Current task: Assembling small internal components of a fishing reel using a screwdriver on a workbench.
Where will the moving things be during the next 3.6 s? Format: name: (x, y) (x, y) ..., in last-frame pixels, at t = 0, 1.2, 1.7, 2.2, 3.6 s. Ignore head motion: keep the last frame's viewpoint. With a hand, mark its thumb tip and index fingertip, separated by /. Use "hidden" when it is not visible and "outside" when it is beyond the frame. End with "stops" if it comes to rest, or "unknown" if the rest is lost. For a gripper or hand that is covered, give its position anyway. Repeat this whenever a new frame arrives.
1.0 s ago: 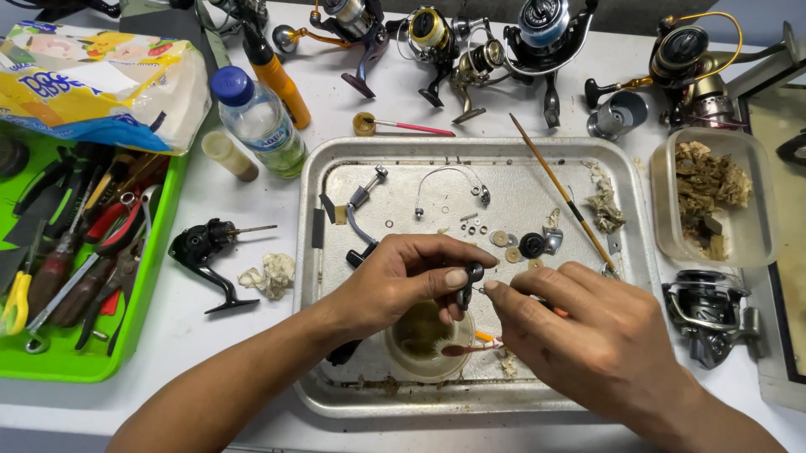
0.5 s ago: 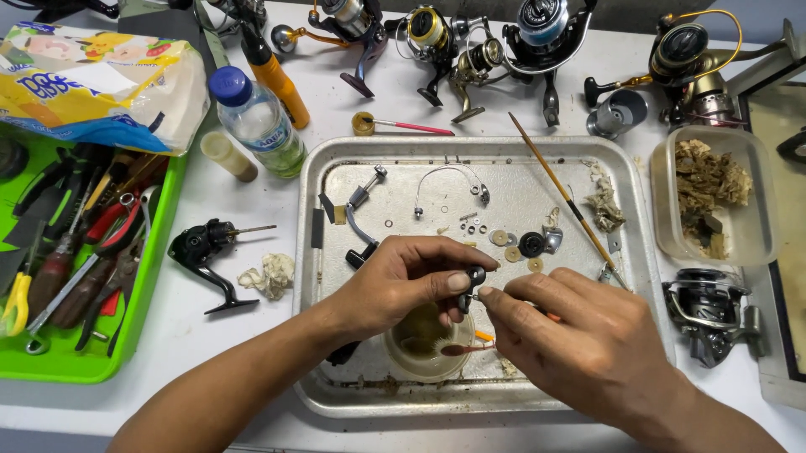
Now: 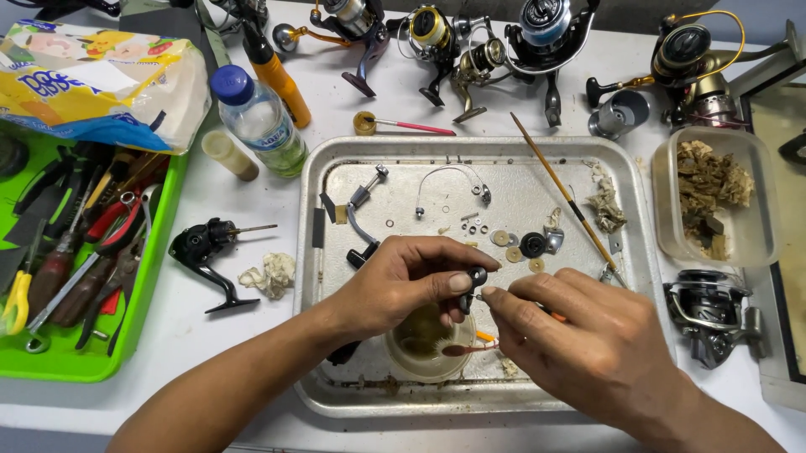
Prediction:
right hand: (497, 306)/(492, 300) (498, 296)/(488, 296) (496, 289)/(488, 292) (499, 285)/(488, 287) (494, 294)/(486, 288)

